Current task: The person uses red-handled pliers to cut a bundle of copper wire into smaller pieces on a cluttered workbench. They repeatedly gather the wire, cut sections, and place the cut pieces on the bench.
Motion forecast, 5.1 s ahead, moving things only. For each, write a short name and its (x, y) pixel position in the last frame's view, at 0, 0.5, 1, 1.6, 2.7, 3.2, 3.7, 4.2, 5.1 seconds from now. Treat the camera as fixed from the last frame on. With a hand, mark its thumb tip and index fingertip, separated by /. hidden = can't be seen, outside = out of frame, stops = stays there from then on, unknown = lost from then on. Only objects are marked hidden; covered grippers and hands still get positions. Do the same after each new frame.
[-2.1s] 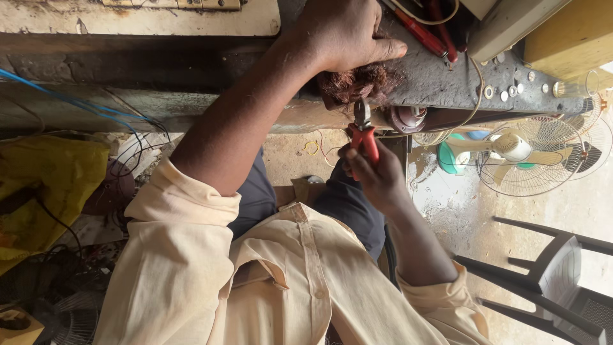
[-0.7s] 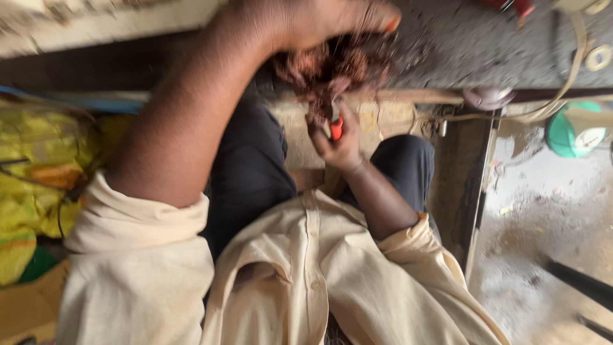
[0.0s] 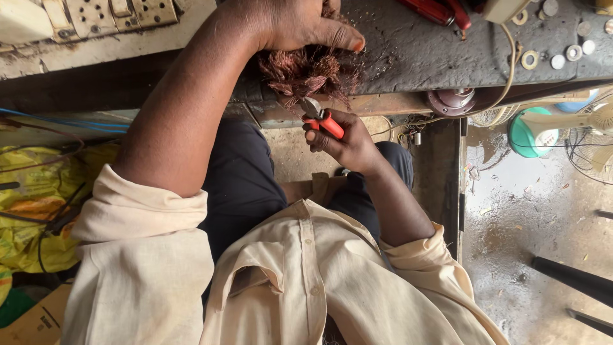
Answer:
red-handled cutting pliers: (324, 119) (320, 129) (310, 130) (327, 121) (323, 101) (325, 112) (319, 125) (387, 98) (396, 21)
tangled copper wire bundle: (308, 71) (307, 80) (310, 71) (313, 61) (325, 34) (324, 37) (322, 46) (316, 54) (331, 60)
left hand: (358, 47)/(321, 29) (363, 49)/(341, 57) unknown
right hand: (310, 137)/(307, 125) (299, 132)/(304, 121) (289, 124)/(296, 116) (308, 142)/(318, 122) (313, 102)/(321, 89) (326, 132)/(350, 100) (313, 147)/(333, 110) (377, 117)/(406, 87) (383, 45)/(396, 33)

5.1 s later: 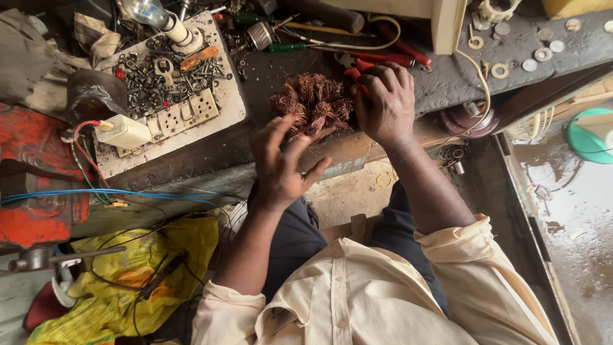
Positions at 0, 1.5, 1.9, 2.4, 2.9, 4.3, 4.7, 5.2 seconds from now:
left hand: (329, 159)/(300, 132) (312, 148)/(309, 143) (309, 148)/(306, 145) (307, 153)/(306, 150) (317, 144)/(305, 151) (314, 142)/(296, 123) (328, 149)/(285, 91) (325, 131)/(290, 88)
right hand: (356, 88)/(361, 78) (317, 140)/(319, 126) (327, 134)/(328, 125) (333, 129)/(338, 120) (334, 136)/(339, 122) (336, 118)/(337, 110) (340, 98)/(340, 81) (333, 89)/(340, 73)

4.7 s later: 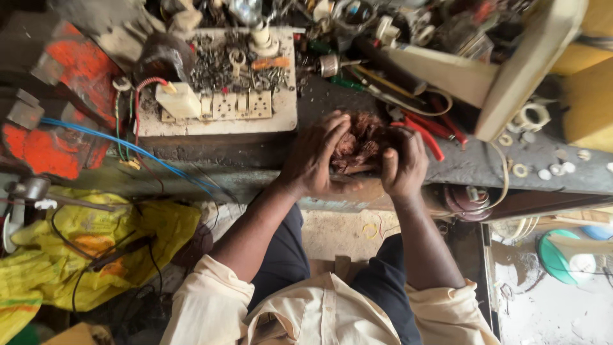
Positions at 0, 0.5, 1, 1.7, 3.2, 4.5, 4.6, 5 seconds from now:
left hand: (361, 183)/(345, 119) (362, 167)/(347, 117) (359, 170)/(346, 126) (361, 176)/(343, 130) (361, 167)/(344, 118) stops

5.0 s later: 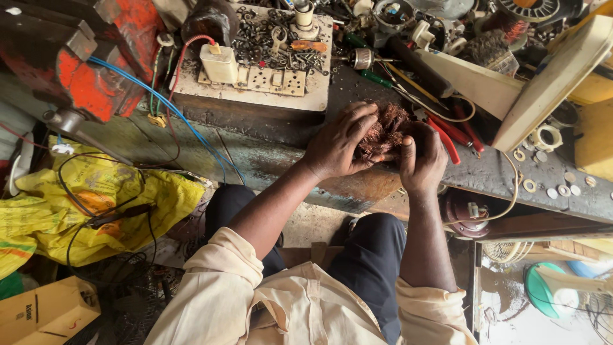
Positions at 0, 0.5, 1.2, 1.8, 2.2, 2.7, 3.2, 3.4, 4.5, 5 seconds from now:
right hand: (406, 134)/(414, 125) (406, 135)/(416, 125) (406, 134)/(415, 125) (407, 134)/(419, 122) (406, 134)/(418, 123) (407, 136)/(418, 124) (395, 154)/(419, 123) (387, 153)/(403, 134) (375, 148)/(374, 115) (373, 142)/(392, 122)

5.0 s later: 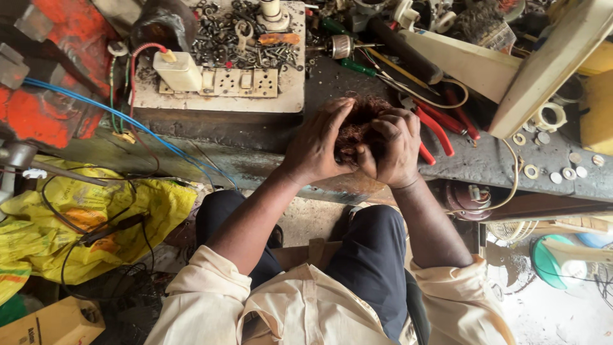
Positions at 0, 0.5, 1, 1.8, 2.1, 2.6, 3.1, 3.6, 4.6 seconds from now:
left hand: (364, 159)/(348, 103) (363, 159)/(348, 126) (359, 157)/(347, 124) (355, 141)/(353, 112) (367, 123)/(373, 93) (358, 135)/(373, 111) (354, 134)/(363, 86) (358, 123)/(354, 86) (361, 128)/(350, 79)
right hand: (358, 142)/(376, 120) (358, 141)/(382, 120) (358, 140)/(381, 105) (357, 142)/(387, 99) (358, 139)/(390, 96) (358, 137)/(392, 95) (358, 134)/(382, 93) (359, 133)/(384, 100) (360, 131)/(376, 100)

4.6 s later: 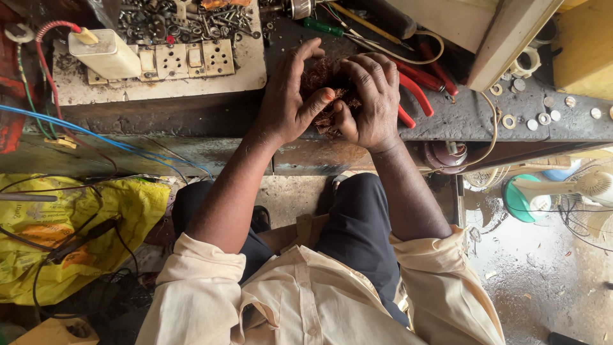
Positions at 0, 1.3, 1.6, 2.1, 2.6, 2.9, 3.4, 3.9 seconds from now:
left hand: (334, 97)/(314, 38) (327, 93)/(314, 44) (332, 98)/(328, 50) (332, 98)/(304, 36) (335, 102)/(318, 50) (334, 99)/(321, 54) (335, 102)/(307, 43) (326, 96)/(309, 50)

